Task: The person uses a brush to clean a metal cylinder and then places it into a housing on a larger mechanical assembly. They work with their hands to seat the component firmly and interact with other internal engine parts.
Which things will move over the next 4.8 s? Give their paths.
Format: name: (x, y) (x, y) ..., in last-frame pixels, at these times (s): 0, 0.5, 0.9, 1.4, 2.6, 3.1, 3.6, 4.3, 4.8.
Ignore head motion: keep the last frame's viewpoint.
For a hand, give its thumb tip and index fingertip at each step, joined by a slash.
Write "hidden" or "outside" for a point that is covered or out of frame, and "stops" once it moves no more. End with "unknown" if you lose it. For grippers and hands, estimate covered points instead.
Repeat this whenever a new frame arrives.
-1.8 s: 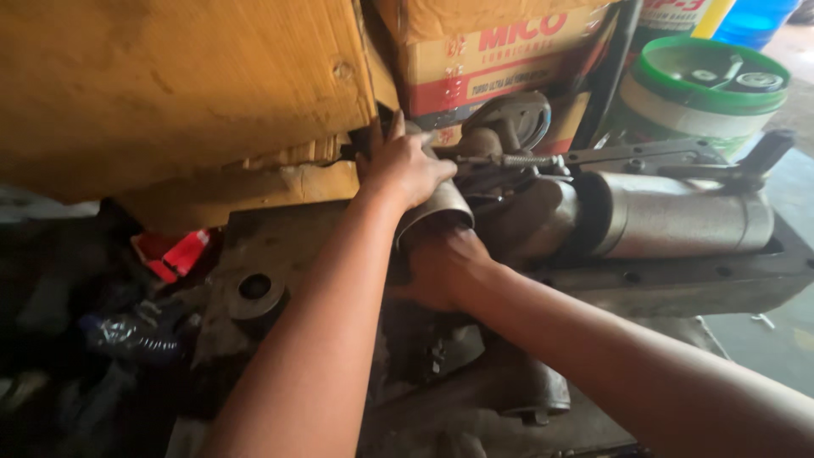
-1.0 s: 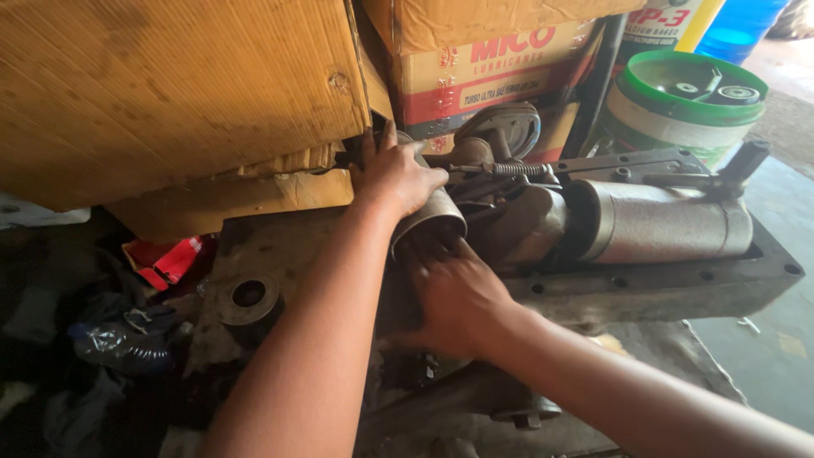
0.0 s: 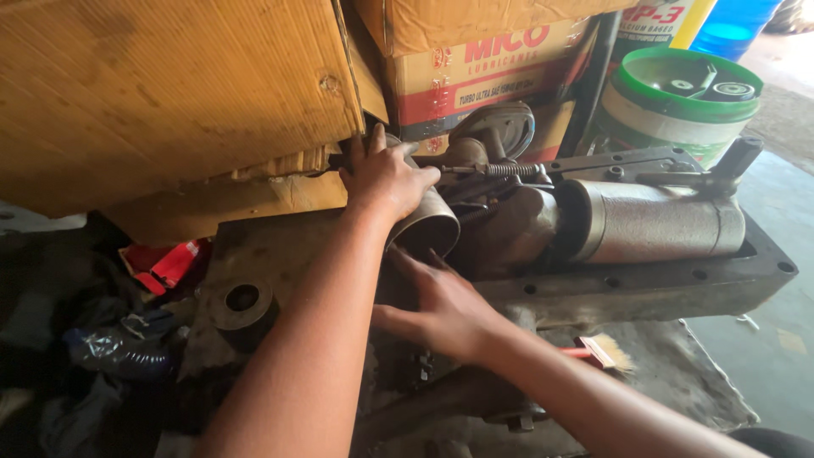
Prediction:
left hand: (435, 178)/(412, 147) (431, 175)/(408, 145) (429, 174)/(408, 148) (430, 172)/(408, 146) (446, 181)/(416, 145) (442, 183)/(430, 146) (440, 179)/(417, 145) (451, 165)/(408, 142) (457, 171)/(415, 142)
right hand: (375, 322)/(404, 248) (376, 349)/(395, 239) (376, 340)/(399, 248) (376, 331)/(396, 247) (373, 252)/(398, 252) (380, 332)/(395, 245) (380, 317)/(399, 255) (384, 334)/(397, 255) (368, 280)/(375, 255)

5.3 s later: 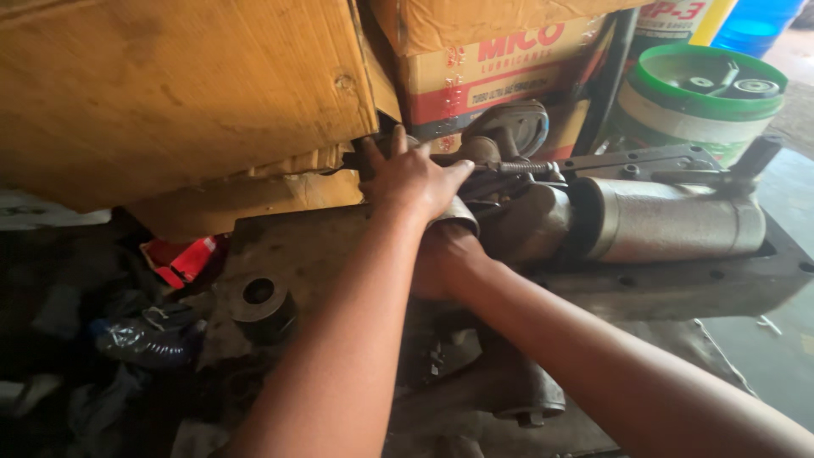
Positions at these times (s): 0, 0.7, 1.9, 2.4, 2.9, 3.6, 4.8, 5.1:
hollow metal cylinder sleeve: (441, 204) (441, 205) (432, 210) (428, 209) (433, 203) (429, 213) stops
right hand: (391, 284)/(407, 268) (391, 289)/(406, 258) (393, 302)/(408, 267) (389, 321)/(417, 265) (400, 273)/(403, 252) (383, 309)/(405, 259) (375, 333)/(404, 245) (407, 363)/(419, 268)

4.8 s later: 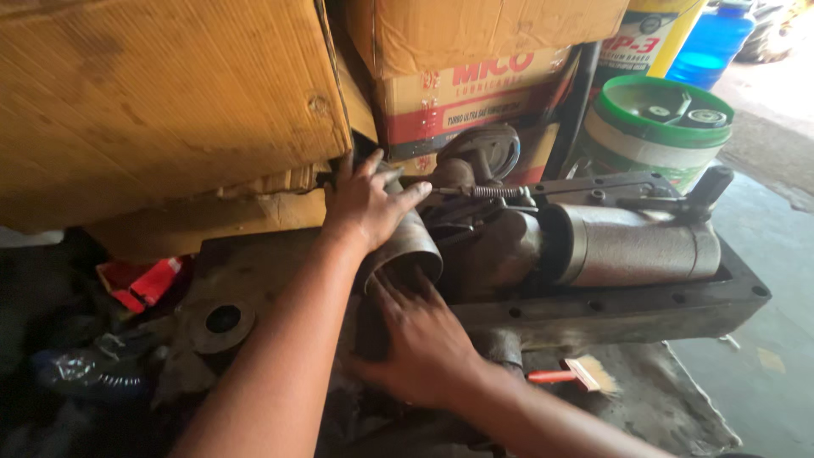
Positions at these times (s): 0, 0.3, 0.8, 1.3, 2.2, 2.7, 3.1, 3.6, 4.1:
left hand: (432, 189)/(400, 168) (433, 192)/(400, 169) (437, 194)/(407, 172) (435, 194)/(403, 170) (435, 190)/(402, 171) (439, 193)/(413, 170) (438, 189)/(404, 165) (438, 190)/(406, 170) (436, 198)/(419, 176)
right hand: (347, 365)/(378, 271) (381, 395)/(394, 295) (359, 367)/(383, 291) (368, 404)/(387, 292) (376, 397)/(393, 282) (361, 349)/(385, 280) (361, 338)/(390, 271) (357, 322)/(382, 279) (365, 338)/(395, 298)

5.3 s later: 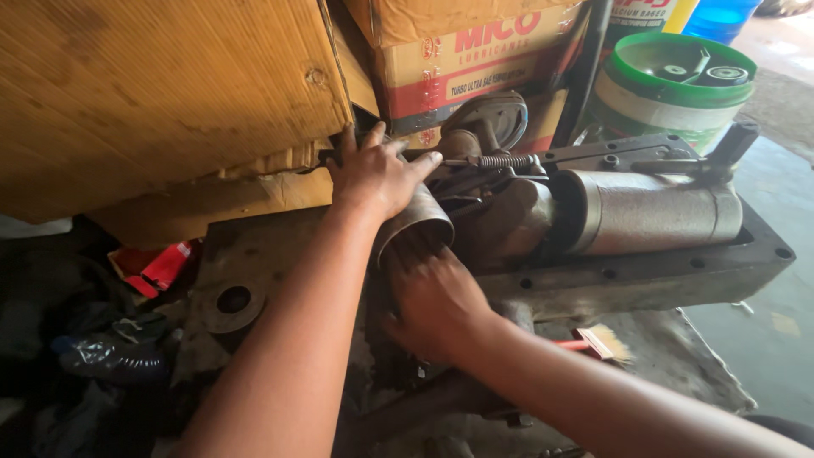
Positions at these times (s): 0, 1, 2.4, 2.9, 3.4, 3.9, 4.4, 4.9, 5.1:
hollow metal cylinder sleeve: (411, 207) (418, 204) (404, 193) (413, 192) (411, 190) (411, 192) (414, 190) (421, 203) (420, 204)
left hand: (447, 159)/(420, 142) (447, 157)/(411, 137) (422, 174)/(396, 134) (431, 181)/(410, 131) (431, 179)/(409, 128) (435, 176)/(409, 124) (438, 174)/(405, 135) (442, 177)/(411, 137) (441, 180)/(415, 141)
right hand: (381, 318)/(396, 255) (367, 283)/(407, 264) (369, 245)/(369, 216) (365, 283)/(375, 239) (367, 268)/(372, 245) (366, 277)/(376, 247) (387, 264)/(396, 256) (389, 266)/(389, 250) (385, 339)/(403, 250)

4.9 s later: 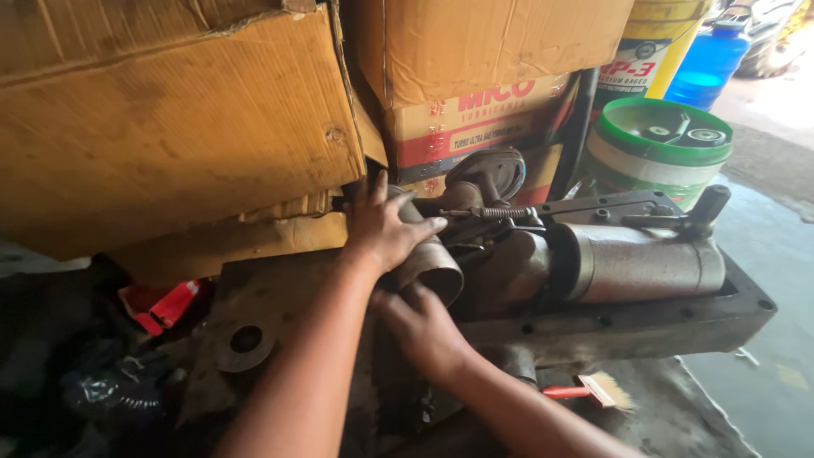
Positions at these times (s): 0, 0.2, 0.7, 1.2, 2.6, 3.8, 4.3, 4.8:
left hand: (442, 227)/(414, 190) (441, 231)/(417, 194) (449, 233)/(431, 196) (448, 231)/(433, 193) (441, 227)/(427, 196) (440, 226)/(422, 195) (440, 225)/(421, 194) (442, 214)/(397, 171)
right hand: (392, 310)/(392, 295) (388, 383)/(406, 296) (396, 376)/(417, 308) (387, 334)/(413, 310) (399, 374)/(412, 289) (389, 362)/(417, 316) (378, 309)/(409, 308) (399, 255)/(392, 252)

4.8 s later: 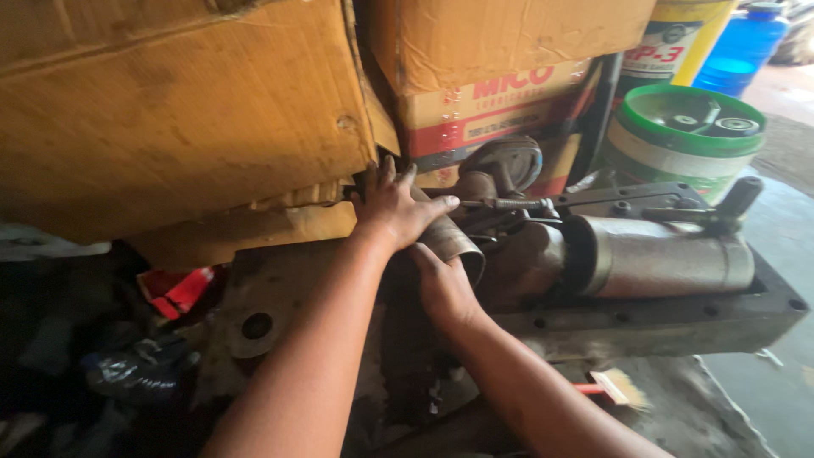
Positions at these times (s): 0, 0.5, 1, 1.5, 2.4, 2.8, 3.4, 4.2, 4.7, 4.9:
left hand: (454, 207)/(410, 163) (446, 224)/(427, 173) (452, 223)/(436, 179) (457, 221)/(437, 180) (450, 220)/(433, 177) (454, 220)/(434, 179) (470, 223)/(423, 179) (460, 231)/(431, 190) stops
right hand: (410, 248)/(403, 245) (388, 353)/(415, 296) (395, 370)/(426, 311) (391, 386)/(423, 288) (385, 321)/(411, 294) (402, 368)/(419, 290) (397, 386)/(420, 301) (387, 341)/(406, 292) (394, 366)/(422, 303) (391, 328)/(404, 291)

